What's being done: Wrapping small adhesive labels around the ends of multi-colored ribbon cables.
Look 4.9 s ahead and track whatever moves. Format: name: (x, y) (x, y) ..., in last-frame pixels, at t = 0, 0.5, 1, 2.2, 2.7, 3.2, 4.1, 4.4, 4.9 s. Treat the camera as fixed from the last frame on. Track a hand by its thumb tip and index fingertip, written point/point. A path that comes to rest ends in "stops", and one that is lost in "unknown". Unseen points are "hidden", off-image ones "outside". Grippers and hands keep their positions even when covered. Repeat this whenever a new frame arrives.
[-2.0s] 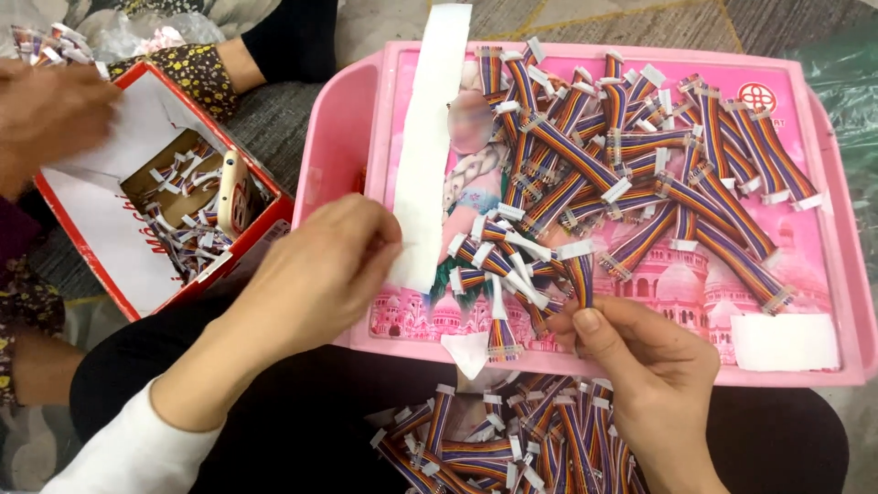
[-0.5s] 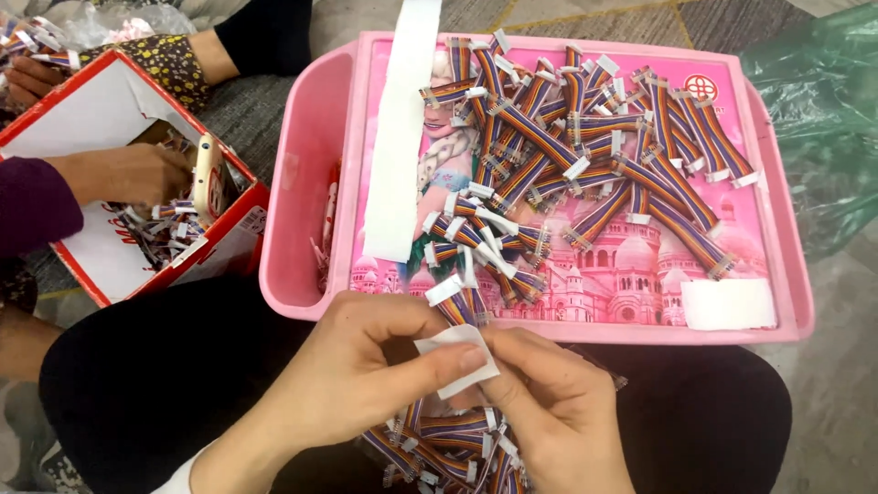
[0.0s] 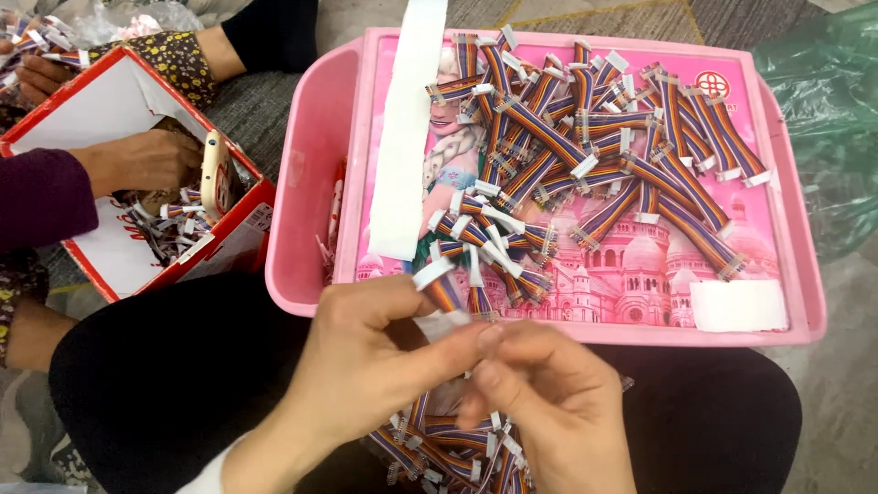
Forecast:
rainbow ribbon cable: (450, 302) (438, 358) (495, 370) (486, 368) (518, 243) hidden hidden hidden hidden
rainbow ribbon cable: (700, 237) (700, 237) (700, 237) (700, 237) (684, 235) (647, 272) (494, 336) (470, 375) (565, 245)
small white adhesive label: (444, 327) (459, 332) (485, 373) (485, 367) (512, 242) hidden hidden hidden hidden
left hand: (478, 343)/(440, 354) (432, 404)/(477, 352) (466, 393)/(455, 383) (471, 370)/(466, 362) (472, 259)/(505, 230) (527, 333)/(543, 304) (498, 366)/(522, 336) (479, 403)/(483, 393) (367, 217)/(365, 209)
right hand: (490, 372)/(489, 355) (486, 393)/(480, 377) (499, 391)/(486, 342) (500, 382)/(495, 354) (676, 254)/(696, 235) (670, 295)/(675, 281) (515, 368)/(499, 383) (483, 412)/(472, 444) (572, 282)/(558, 266)

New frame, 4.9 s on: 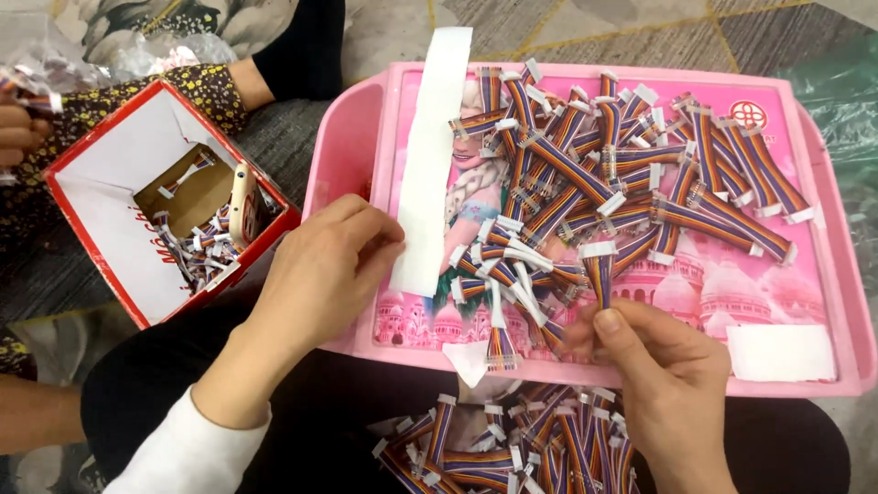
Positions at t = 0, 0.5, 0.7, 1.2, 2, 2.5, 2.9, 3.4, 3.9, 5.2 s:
rainbow ribbon cable: (601, 285) (594, 291) (595, 291) (596, 292) (529, 359) (505, 369) (490, 368) (513, 431) (528, 453) (536, 472)
small white adhesive label: (416, 263) (421, 262) (419, 261) (422, 279) (489, 420) (485, 394) (507, 399) (498, 390) (503, 441) (510, 462)
left hand: (391, 253)/(389, 244) (404, 242)/(393, 236) (400, 254)/(395, 250) (412, 337)/(413, 328) (475, 431)/(493, 422) (517, 417)/(483, 424) (516, 370)/(510, 357) (481, 431)/(502, 423) (491, 493)/(487, 461) (484, 458)/(505, 440)
right hand: (607, 324)/(592, 305) (600, 332)/(593, 307) (598, 330)/(589, 309) (597, 332)/(593, 308) (540, 400)/(511, 376) (526, 433)/(495, 398) (522, 423)/(518, 408) (523, 446)/(522, 437) (534, 448)/(518, 426) (520, 482)/(517, 473)

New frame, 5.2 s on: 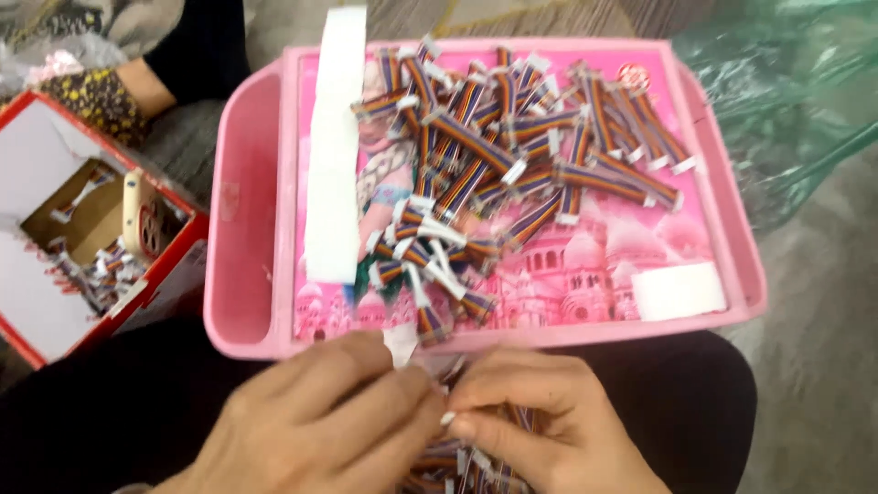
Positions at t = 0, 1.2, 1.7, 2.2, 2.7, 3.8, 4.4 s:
rainbow ribbon cable: (447, 416) (452, 216) hidden hidden hidden hidden hidden
rainbow ribbon cable: (601, 185) (685, 138) (462, 378) (436, 404) (530, 244) (520, 238) (449, 326)
small white adhesive label: (447, 417) (459, 218) hidden hidden hidden hidden hidden
small white adhesive label: hidden hidden hidden hidden (347, 234) (347, 250) (407, 365)
left hand: (417, 416)/(434, 395) (426, 225)/(429, 167) (451, 338)/(470, 308) (440, 414)/(458, 391) (312, 238)/(315, 223) (339, 292)/(341, 292) (406, 425)/(396, 270)
right hand: (458, 435)/(455, 427) (676, 166)/(680, 153) (492, 380)/(464, 356) (465, 409)/(436, 424) (543, 290)/(543, 265) (530, 278)/(532, 255) (486, 363)/(460, 361)

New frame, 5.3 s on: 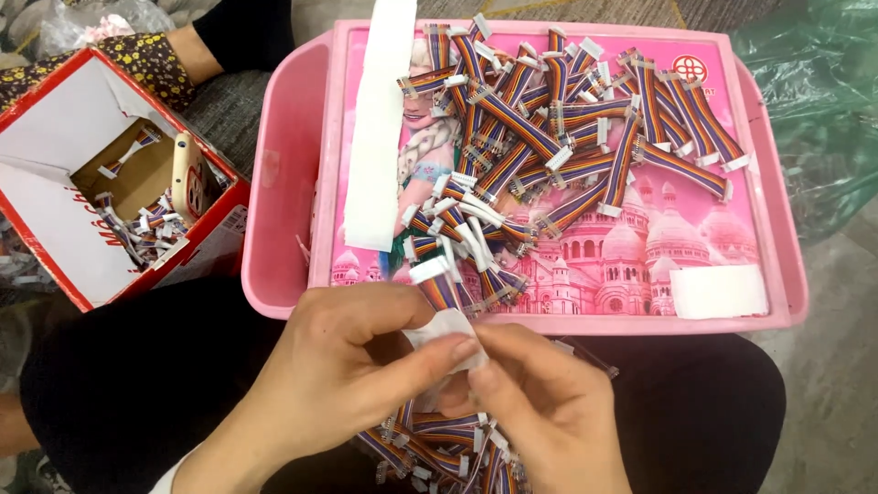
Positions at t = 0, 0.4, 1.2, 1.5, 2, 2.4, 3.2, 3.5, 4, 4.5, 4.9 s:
rainbow ribbon cable: (444, 299) (452, 329) (480, 391) (456, 390) (461, 381) (512, 338) hidden hidden hidden hidden hidden
rainbow ribbon cable: (682, 169) (682, 169) (682, 169) (682, 169) (682, 169) (682, 169) (609, 306) (569, 364) (493, 381) (459, 414) (568, 258)
small white adhesive label: (447, 338) (461, 339) (468, 394) (454, 391) (459, 380) (514, 338) hidden hidden hidden hidden hidden
left hand: (457, 352)/(429, 362) (434, 300)/(447, 322) (455, 425)/(449, 406) (440, 400)/(441, 394) (458, 402)/(458, 371) (468, 360)/(494, 310) (517, 306)/(548, 281) (498, 356)/(529, 315) (468, 353)/(496, 274) (456, 453)/(458, 428) (351, 215)/(352, 207)
right hand: (478, 380)/(464, 334) (487, 380)/(489, 362) (489, 400)/(472, 386) (474, 414)/(470, 384) (485, 391)/(478, 365) (574, 337)/(550, 317) (598, 322)/(585, 290) (555, 378)/(569, 352) (501, 382)/(473, 398) (484, 447)/(482, 439) (576, 297)/(576, 270)

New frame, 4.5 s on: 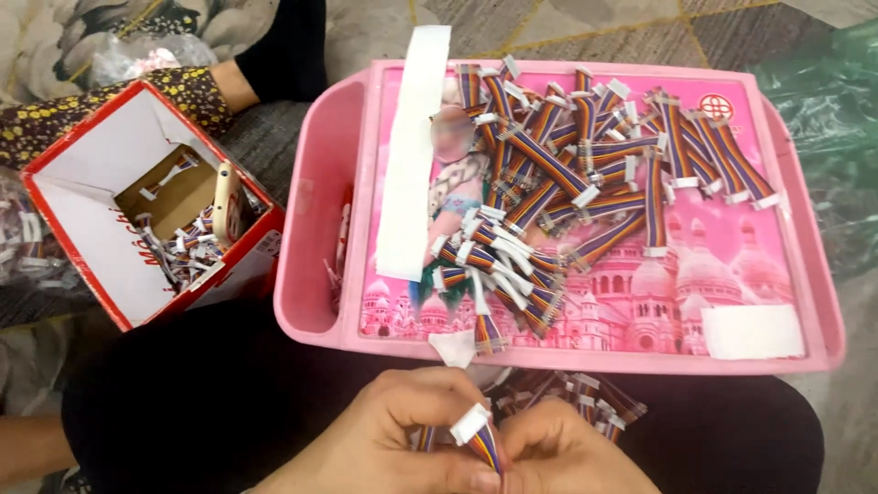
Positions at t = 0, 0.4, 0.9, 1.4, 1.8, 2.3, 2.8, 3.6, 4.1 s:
rainbow ribbon cable: (486, 446) (592, 289) (581, 289) (584, 288) (584, 289) (515, 362) (484, 337) (487, 363) (499, 402)
small white adhesive label: hidden (407, 246) (410, 242) (401, 240) (410, 313) (468, 396) (486, 376) (485, 363) (493, 397)
left hand: (484, 487)/(486, 461) (380, 243)/(381, 236) (391, 226)/(385, 222) (396, 248)/(379, 228) (394, 344)/(384, 337) (442, 410)/(439, 262) (502, 394)/(482, 400) (471, 318)/(476, 342) (476, 421)/(477, 412)
right hand: (508, 480)/(505, 471) (601, 329)/(600, 301) (590, 325)/(587, 298) (587, 322)/(589, 295) (587, 324)/(585, 298) (534, 397)/(502, 394) (504, 391)/(489, 355) (507, 405)/(518, 392) (508, 429)/(525, 420)

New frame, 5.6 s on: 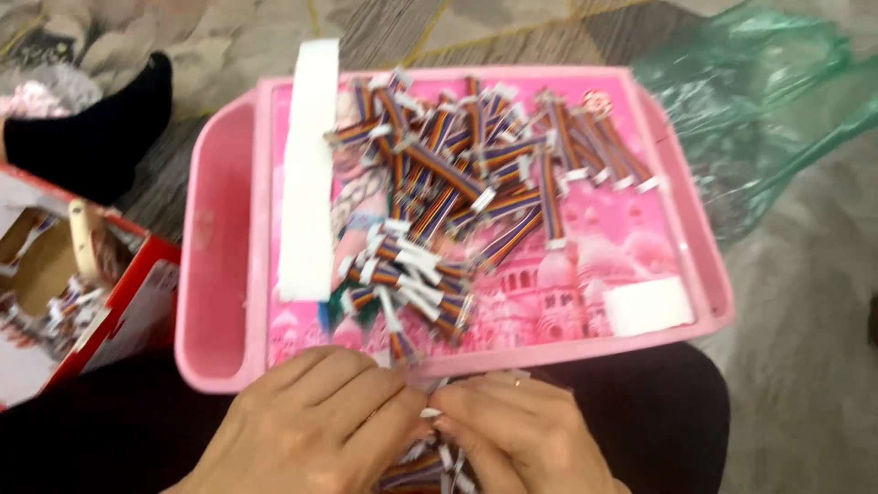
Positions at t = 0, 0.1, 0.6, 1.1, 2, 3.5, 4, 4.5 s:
rainbow ribbon cable: (431, 413) (434, 392) (431, 275) hidden hidden hidden hidden hidden
rainbow ribbon cable: (550, 198) (550, 198) (600, 210) (482, 417) (415, 412) (491, 282) (489, 278) (434, 357)
small white adhesive label: (431, 413) (434, 392) (428, 272) hidden hidden hidden hidden hidden
small white adhesive label: hidden hidden hidden hidden hidden (324, 251) (322, 354) (393, 413)
left hand: (412, 425)/(409, 399) (410, 418)/(415, 385) (428, 327)/(441, 282) (456, 446)/(452, 430) (401, 382)/(416, 317) (304, 261)/(299, 255) (306, 375)/(298, 368) (377, 421)/(373, 284)
right hand: (443, 427)/(433, 412) (449, 410)/(436, 392) (601, 252)/(611, 244) (485, 435)/(491, 396) (434, 440)/(415, 455) (507, 320)/(502, 298) (505, 317)/(503, 292) (462, 390)/(435, 396)

